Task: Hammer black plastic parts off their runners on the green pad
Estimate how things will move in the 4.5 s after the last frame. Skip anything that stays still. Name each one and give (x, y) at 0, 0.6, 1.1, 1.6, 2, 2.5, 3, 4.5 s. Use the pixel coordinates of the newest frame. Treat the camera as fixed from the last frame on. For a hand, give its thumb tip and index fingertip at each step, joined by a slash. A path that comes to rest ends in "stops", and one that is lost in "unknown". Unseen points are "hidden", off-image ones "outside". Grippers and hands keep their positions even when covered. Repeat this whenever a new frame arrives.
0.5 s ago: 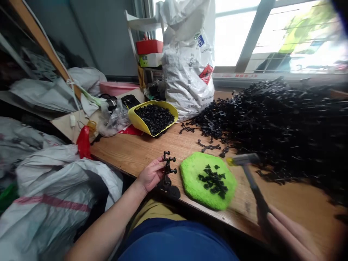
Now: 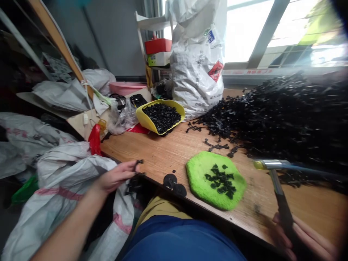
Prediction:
small hammer with yellow tip: hidden (275, 196) (291, 199) (286, 199) (281, 198) stops
black plastic runner: (216, 146) (216, 146) (216, 145) (178, 152) (184, 153) (181, 153) (181, 153) (200, 164)
left hand: (134, 174)/(137, 169) (163, 161)/(163, 163) (211, 147)/(218, 148) (177, 150)/(177, 152) (189, 157)/(189, 154) (207, 167)/(209, 169) (203, 167)/(208, 168) (202, 163)/(199, 158)

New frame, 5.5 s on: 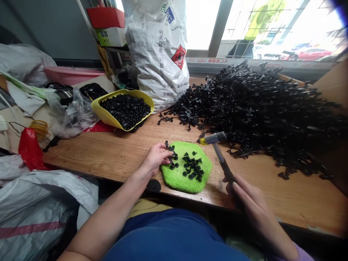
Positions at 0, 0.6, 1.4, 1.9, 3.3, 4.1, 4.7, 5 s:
small hammer with yellow tip: hidden (203, 165) (215, 177) (215, 173) (252, 173) stops
black plastic runner: (170, 154) (169, 154) (170, 165) (170, 165) hidden hidden hidden hidden
black plastic runner: (165, 119) (165, 119) (165, 119) (165, 119) (165, 119) (158, 137) (149, 156) (154, 161)
left hand: (174, 152)/(169, 148) (173, 152)/(167, 148) (172, 164)/(169, 159) (173, 166)/(170, 160) (140, 148)/(135, 153) unknown

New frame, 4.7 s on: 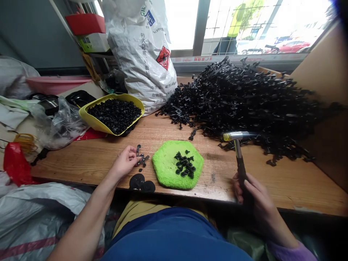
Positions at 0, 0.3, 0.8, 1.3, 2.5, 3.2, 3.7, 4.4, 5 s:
small hammer with yellow tip: (241, 165) (241, 165) (241, 165) (235, 168) (205, 178) (220, 175) (218, 176) (209, 166) (204, 169)
black plastic runner: (141, 158) (146, 163) (167, 169) (170, 170) (168, 171) (165, 168) (169, 166) stops
left hand: (144, 158)/(138, 153) (150, 163)/(148, 157) (170, 162)/(167, 162) (174, 163)/(168, 162) (173, 162)/(166, 163) (169, 162)/(165, 163) (177, 159)/(172, 161) (177, 159)/(169, 159) (177, 159)/(168, 159)
right hand: (244, 180)/(237, 179) (244, 180)/(236, 179) (245, 181)/(237, 180) (242, 186)/(235, 188) (223, 194)/(221, 193) (232, 192)/(227, 198) (230, 192)/(219, 189) (220, 183)/(219, 188) (216, 180)/(210, 178)

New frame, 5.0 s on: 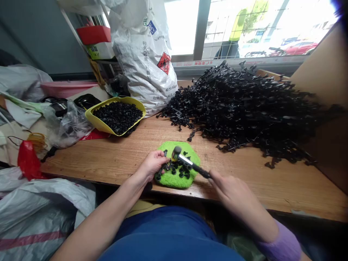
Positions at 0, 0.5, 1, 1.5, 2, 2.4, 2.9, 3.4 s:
small hammer with yellow tip: (198, 168) (232, 163) (234, 165) (242, 164) (239, 165) stops
black plastic runner: (163, 165) (58, 199) hidden hidden hidden hidden hidden hidden
small heap of loose black plastic parts: (181, 166) (181, 166) (181, 166) (183, 162) (172, 162) stops
left hand: (173, 158)/(164, 159) (78, 186)/(76, 188) unknown
right hand: (208, 178)/(204, 177) (237, 176)/(233, 184) (239, 177)/(232, 179) (247, 179)/(238, 179) (245, 179)/(235, 180) stops

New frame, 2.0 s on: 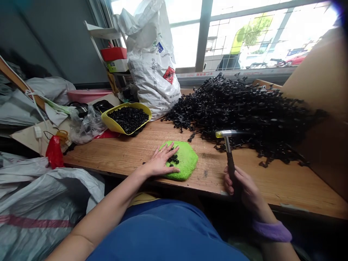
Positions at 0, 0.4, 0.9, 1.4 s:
left hand: (178, 171)/(179, 147) (162, 152)/(165, 148) (162, 160)/(163, 157) (163, 161)/(166, 162)

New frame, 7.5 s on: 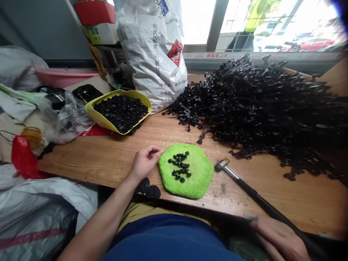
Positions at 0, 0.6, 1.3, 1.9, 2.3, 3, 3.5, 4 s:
left hand: (161, 152)/(160, 152) (174, 151)/(174, 151) (167, 168)/(171, 167) (171, 173)/(172, 175) (188, 141)/(195, 137) (201, 137)/(207, 133) (206, 134)/(212, 132) (196, 115)/(192, 112)
right hand: (262, 237)/(254, 237) (247, 204)/(243, 212) (249, 205)/(243, 212) (246, 202)/(243, 210) (246, 200)/(244, 210) stops

